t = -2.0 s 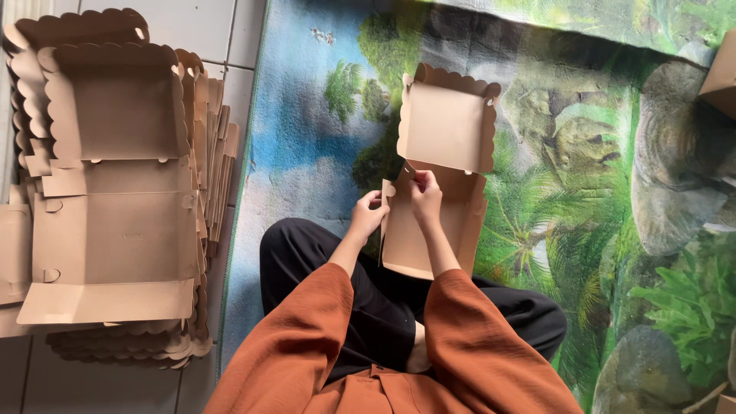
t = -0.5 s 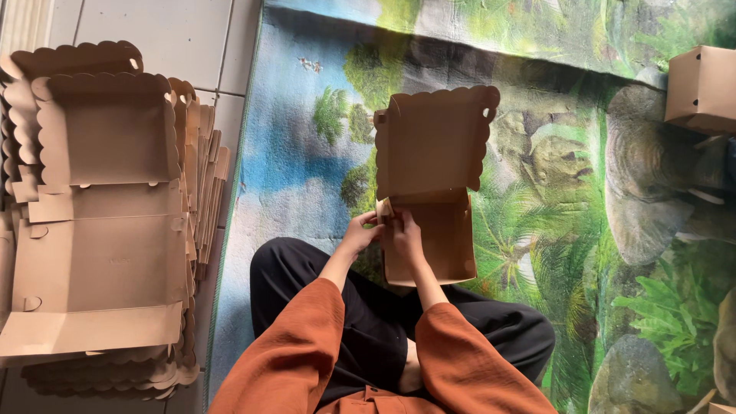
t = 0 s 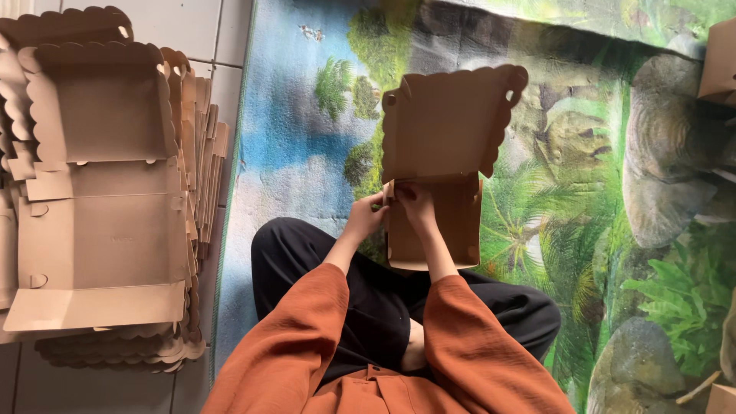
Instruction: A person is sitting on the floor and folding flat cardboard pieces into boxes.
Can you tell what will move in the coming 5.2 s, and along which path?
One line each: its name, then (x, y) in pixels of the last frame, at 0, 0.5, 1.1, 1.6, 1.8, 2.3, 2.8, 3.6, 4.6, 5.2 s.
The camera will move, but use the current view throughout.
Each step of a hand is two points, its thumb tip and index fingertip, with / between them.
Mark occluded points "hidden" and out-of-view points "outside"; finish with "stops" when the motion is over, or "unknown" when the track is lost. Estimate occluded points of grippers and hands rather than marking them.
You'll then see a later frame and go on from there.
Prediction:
left hand: (391, 206)/(390, 195) (392, 208)/(389, 191) (395, 193)/(386, 198) (391, 197)/(385, 200) (401, 196)/(392, 195) (400, 196)/(396, 183) (395, 191)/(389, 188) (408, 193)/(394, 189) (486, 189)/(475, 186) (475, 196)/(467, 192)
right hand: (394, 189)/(397, 184) (394, 191)/(399, 186) (397, 191)/(400, 188) (398, 191)/(399, 189) (399, 197)/(398, 192) (418, 199)/(415, 197) (515, 245)/(508, 236) (496, 235)/(491, 232) (493, 233)/(492, 228) (480, 197)/(478, 200)

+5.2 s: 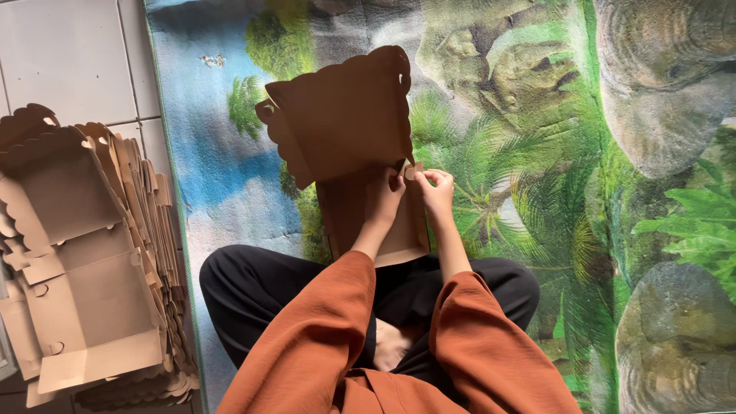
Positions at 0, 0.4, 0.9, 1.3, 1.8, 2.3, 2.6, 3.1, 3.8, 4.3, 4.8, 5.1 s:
brown cardboard box with scalloped lid: (354, 159) (355, 158) (354, 160) (351, 163) (354, 167) (355, 165) (352, 167) (356, 167) (355, 167) (359, 173) (359, 173) (355, 167)
left hand: (400, 178)/(396, 176) (398, 177)/(395, 176) (397, 180)/(394, 175) (395, 181)/(393, 181) (401, 183)/(401, 180) (401, 186)/(402, 183) (404, 188)/(404, 184) (404, 183)/(391, 176) (401, 178)/(401, 176) (353, 208)/(356, 200) (317, 237)/(301, 224) (315, 241)/(308, 222)
right hand: (415, 175)/(418, 178) (414, 174)/(413, 176) (407, 175)/(407, 177) (399, 175)/(403, 177) (400, 173)/(401, 177) (410, 173)/(412, 177) (409, 176)/(412, 180) (409, 176)/(412, 179) (399, 176)/(407, 176) (405, 179)/(413, 180) (408, 181)/(411, 185) (380, 177)/(412, 156)

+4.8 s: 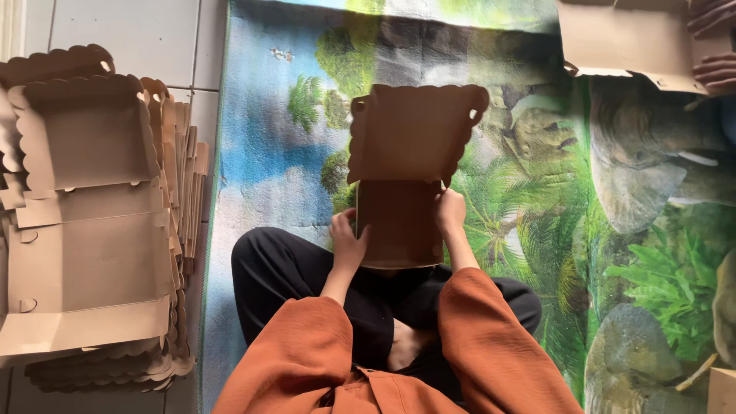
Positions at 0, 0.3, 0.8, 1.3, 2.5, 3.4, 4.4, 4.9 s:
brown cardboard box with scalloped lid: (407, 177) (411, 169) (410, 167) (410, 225) (422, 239) (414, 244) (414, 207) (415, 212)
left hand: (366, 224)/(354, 210) (357, 230)/(355, 210) (359, 224)/(359, 211) (369, 236)/(343, 214) (393, 277)/(391, 278) (369, 253)/(364, 253) (406, 259)/(402, 258) (416, 270)/(409, 267)
right hand: (441, 194)/(441, 199) (433, 181)/(459, 170) (467, 110)/(485, 67) (475, 252)/(463, 237) (416, 270)/(416, 274) (414, 254)/(433, 247) (423, 254)/(431, 242) (423, 263)/(426, 255)

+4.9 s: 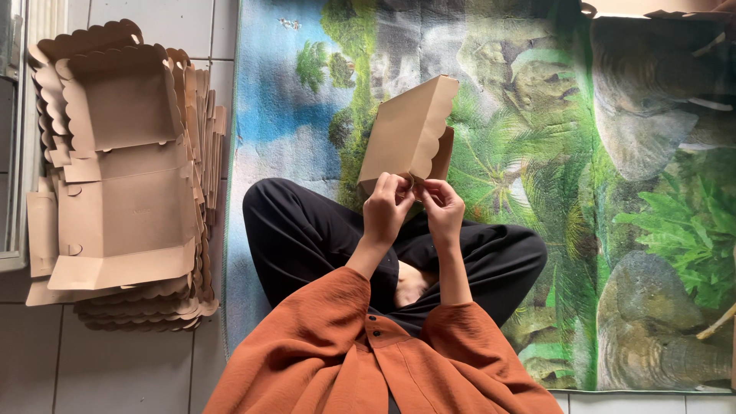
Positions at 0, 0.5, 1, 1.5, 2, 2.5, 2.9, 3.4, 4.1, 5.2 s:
brown cardboard box with scalloped lid: (409, 138) (408, 139) (408, 141) (409, 141) (409, 143) (404, 140) (402, 139) (399, 139) (410, 142) (408, 153)
left hand: (413, 193)/(406, 188) (405, 192)/(401, 191) (406, 194)/(401, 189) (402, 194)/(401, 192) (408, 195)/(399, 191) (405, 190)/(405, 190) (398, 184)/(403, 184) (395, 184)/(399, 188) (409, 186)/(410, 189) (397, 198)/(398, 202)
right hand: (419, 189)/(422, 181) (415, 192)/(420, 184) (412, 190)/(416, 185) (412, 193)/(417, 185) (412, 189)/(415, 176) (407, 185)/(409, 182) (403, 183)/(403, 179) (407, 184)/(407, 179) (420, 185)/(432, 179) (465, 164)/(460, 179)

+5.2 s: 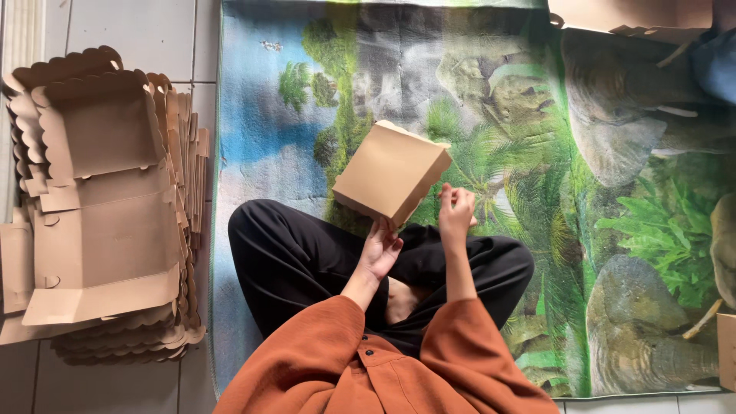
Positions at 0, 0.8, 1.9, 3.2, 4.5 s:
brown cardboard box with scalloped lid: (392, 171) (398, 167) (379, 174) (377, 170) (378, 166)
left hand: (383, 216)/(384, 220) (340, 158)/(343, 159) (412, 209)/(401, 206) (404, 207)/(394, 204) (410, 204)/(399, 199)
right hand: (448, 181)/(445, 195) (446, 180)/(430, 185) (416, 208)/(418, 203) (410, 207)/(412, 204) (406, 220)/(406, 203)

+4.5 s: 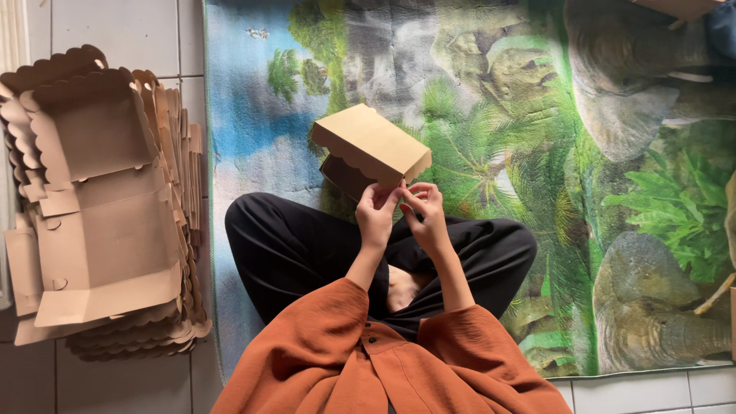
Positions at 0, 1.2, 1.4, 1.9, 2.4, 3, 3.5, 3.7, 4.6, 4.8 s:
brown cardboard box with scalloped lid: (370, 152) (373, 152) (375, 153) (382, 159) (386, 149) stops
left hand: (405, 189)/(394, 185) (402, 195)/(395, 198) (399, 200)/(383, 198) (338, 156)/(324, 154) (351, 173)/(339, 169) (362, 186)/(346, 179) (361, 181)/(347, 176) (358, 175)/(346, 169) (358, 171)/(351, 182) (356, 174)/(353, 182)
right hand: (402, 206)/(401, 189) (405, 191)/(404, 185) (403, 194)/(402, 189) (397, 211)/(408, 199) (416, 199)/(429, 162) (414, 191)/(433, 163) (398, 190)/(428, 161) (397, 191)/(427, 159) (381, 189)/(381, 159) (380, 194)/(384, 158)

